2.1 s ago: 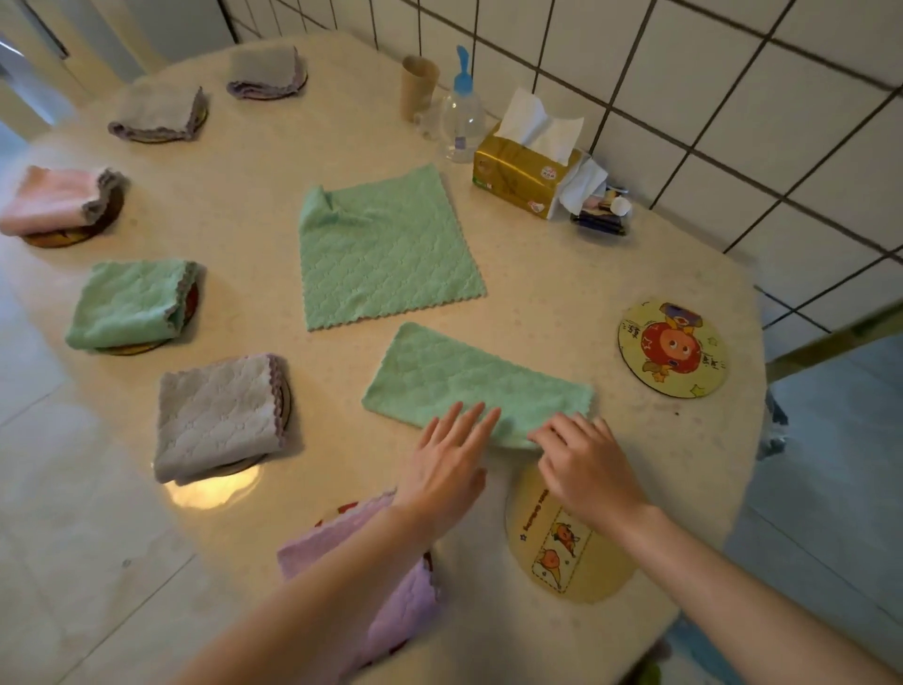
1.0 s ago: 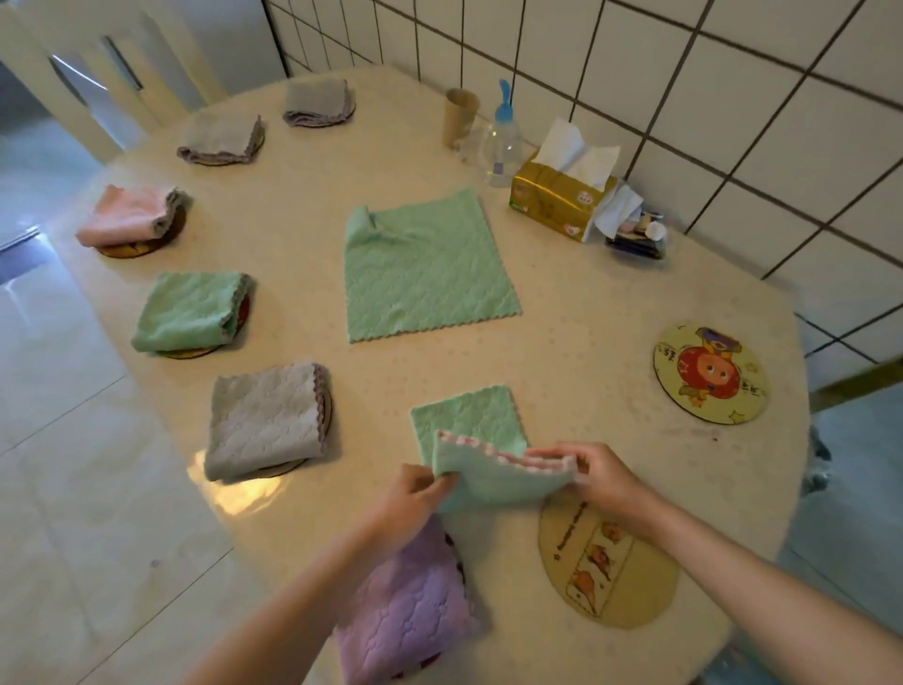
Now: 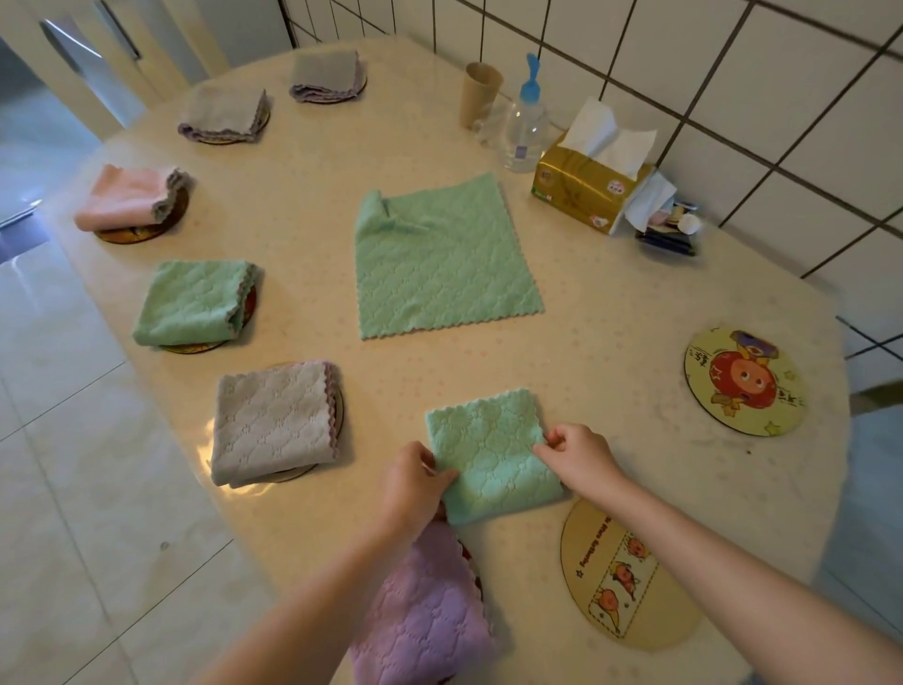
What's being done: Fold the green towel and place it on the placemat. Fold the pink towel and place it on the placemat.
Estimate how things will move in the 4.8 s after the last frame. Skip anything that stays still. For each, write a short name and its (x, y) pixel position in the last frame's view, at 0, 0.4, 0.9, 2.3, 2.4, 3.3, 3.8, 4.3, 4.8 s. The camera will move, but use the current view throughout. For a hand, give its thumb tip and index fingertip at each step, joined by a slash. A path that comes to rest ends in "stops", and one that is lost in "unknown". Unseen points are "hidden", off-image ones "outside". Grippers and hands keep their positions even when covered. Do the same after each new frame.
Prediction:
green towel: (494, 455) (492, 456) (492, 460) (635, 565) stops
pink towel with green reverse: (443, 258) (443, 258) (443, 258) (443, 258) (443, 258) (438, 253) (491, 350) (505, 418) (501, 398)
left hand: (455, 468)/(439, 462) (476, 507)/(474, 442) (459, 433)/(455, 397) (521, 490)/(515, 462) (484, 450)/(482, 427) (360, 346)/(384, 314) (407, 415)/(416, 405) (409, 444)/(412, 427) (411, 367)/(414, 378)
right hand: (536, 444)/(546, 454) (516, 472)/(549, 436) (513, 477)/(537, 474) (670, 456)/(651, 426) (641, 422)/(622, 396) (549, 314)/(528, 296) (595, 422)/(587, 421) (612, 466)/(611, 474) (595, 360)/(591, 362)

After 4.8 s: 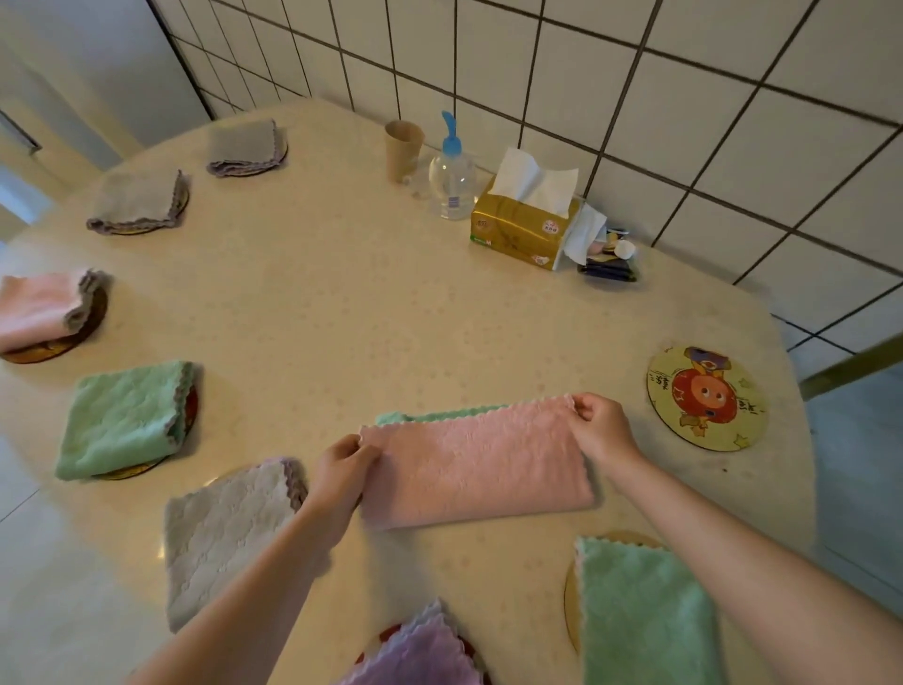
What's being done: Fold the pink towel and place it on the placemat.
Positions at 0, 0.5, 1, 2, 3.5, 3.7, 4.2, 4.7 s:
pink towel with green reverse: (477, 463) (477, 458) (480, 463) (479, 463) (482, 526) (480, 557) (463, 503) (460, 483)
left hand: (377, 451)/(382, 460) (372, 435)/(374, 447) (380, 424)/(379, 443) (478, 578)/(483, 518) (484, 614)/(504, 572) (451, 627)/(480, 585) (424, 530)/(433, 542) (415, 477)/(411, 491)
right hand: (563, 407)/(559, 409) (566, 409)/(567, 410) (572, 414)/(572, 420) (546, 535)/(502, 498) (495, 597)/(481, 573) (555, 574)/(492, 541) (512, 551)/(494, 508) (498, 463)/(514, 477)

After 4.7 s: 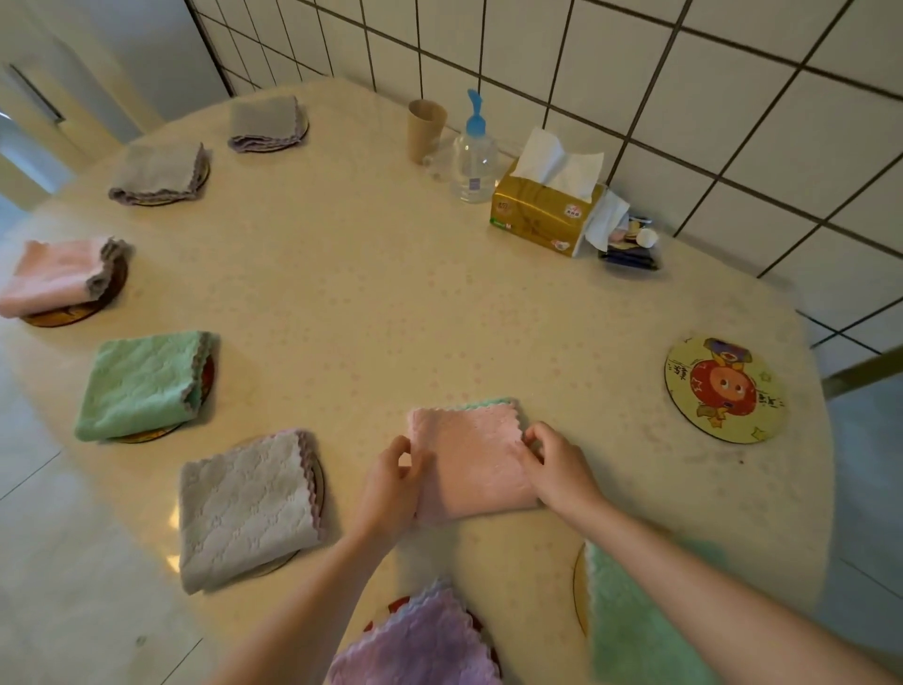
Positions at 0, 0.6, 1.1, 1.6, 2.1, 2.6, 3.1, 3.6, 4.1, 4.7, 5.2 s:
green towel: (656, 624) (656, 624) (656, 624) (656, 624) (656, 624) (656, 624) (656, 624) (650, 612) (657, 602) (655, 604) (650, 602)
pink towel with green reverse: (473, 460) (470, 456) (466, 461) (547, 425) (747, 387) (730, 386) (723, 385) (722, 381) (731, 388) (723, 390) (746, 395)
left hand: (428, 452)/(423, 466) (420, 436)/(400, 425) (443, 430)/(427, 409) (532, 421)/(521, 406) (723, 414)/(704, 412) (711, 417)/(695, 414) (604, 530)/(584, 513) (611, 585)/(588, 575) (646, 581)/(626, 554) (632, 562)/(608, 531) (525, 565)/(517, 545)
right hand: (511, 443)/(526, 457) (513, 438)/(532, 447) (497, 461)/(519, 446) (597, 439)/(588, 433) (780, 324)/(789, 321) (747, 327)/(759, 325) (764, 361)/(766, 378) (748, 363)/(769, 366) (770, 396)/(756, 397) (763, 399)/(806, 392) (772, 456)/(779, 440)

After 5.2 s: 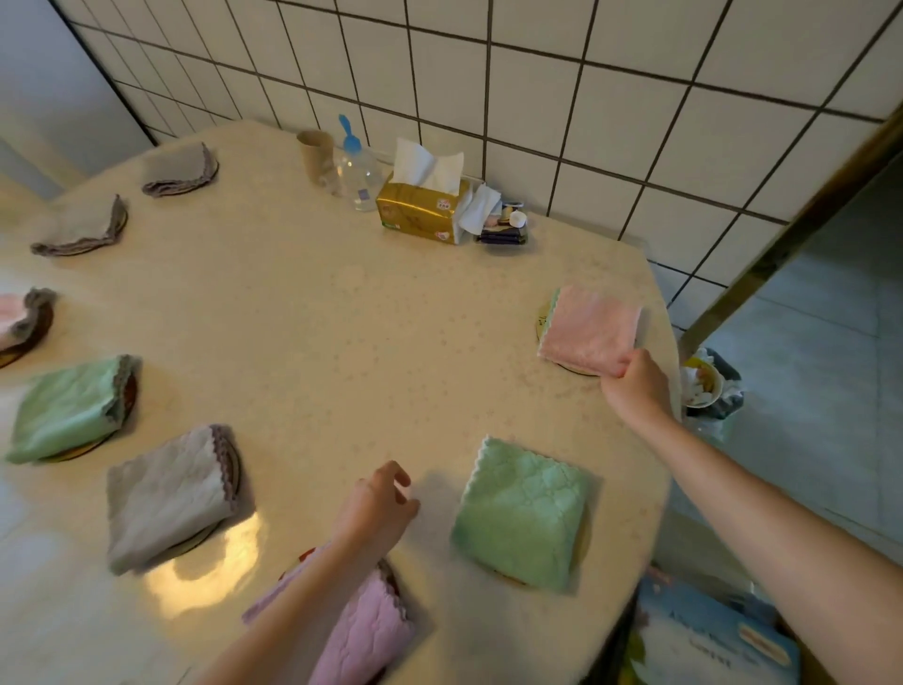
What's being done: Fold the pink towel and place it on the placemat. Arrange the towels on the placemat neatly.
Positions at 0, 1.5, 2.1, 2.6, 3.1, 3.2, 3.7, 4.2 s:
pink towel with green reverse: (590, 331) (608, 326) stops
purple towel: (343, 621) (340, 626) (332, 598) (345, 615) (356, 614) (356, 617) (373, 608) (373, 608)
gray towel: (171, 496) (204, 480) (195, 497) (187, 478) (180, 482) (177, 484) (167, 484) (167, 484)
left hand: (413, 498)/(408, 484) (149, 503)/(145, 518) (139, 510)/(158, 490) (153, 476)/(158, 458) (139, 474)/(132, 470) (136, 475)/(125, 472) (29, 435)/(21, 438) outside
right hand: (610, 374)/(618, 361) (323, 588)/(378, 560) (334, 603)/(339, 589) (346, 635)/(359, 605) (350, 636)/(364, 632) (351, 641)/(371, 656) (225, 501)/(236, 492) (118, 404)/(138, 400)

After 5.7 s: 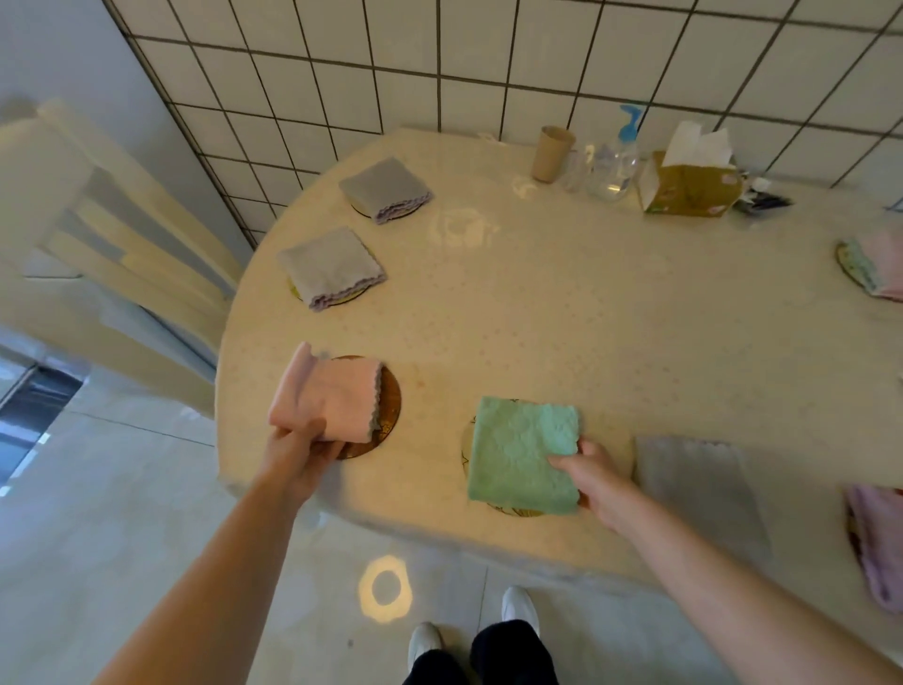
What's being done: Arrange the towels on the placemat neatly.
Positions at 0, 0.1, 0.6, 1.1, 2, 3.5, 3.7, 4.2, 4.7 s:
green towel with dark edging: (525, 455) (523, 452) (526, 456) (526, 456) (544, 445) stops
pink towel with gray edging: (327, 394) (329, 384) (325, 407) (329, 409) (370, 402) stops
left hand: (325, 421)/(317, 400) (324, 412)/(323, 392) (322, 442)/(316, 441) (301, 402)/(278, 416) (285, 377)/(272, 379) (373, 180)/(367, 192) (371, 177)/(368, 179) (368, 184)/(370, 187) (364, 178)/(364, 174)
right hand: (545, 457)/(548, 443) (545, 459)/(546, 439) (546, 454)/(565, 455) (564, 459)/(585, 435) (554, 398)/(563, 378) (330, 243)/(348, 252) (328, 243)/(340, 250) (345, 255)/(350, 258) (349, 257)/(353, 257)

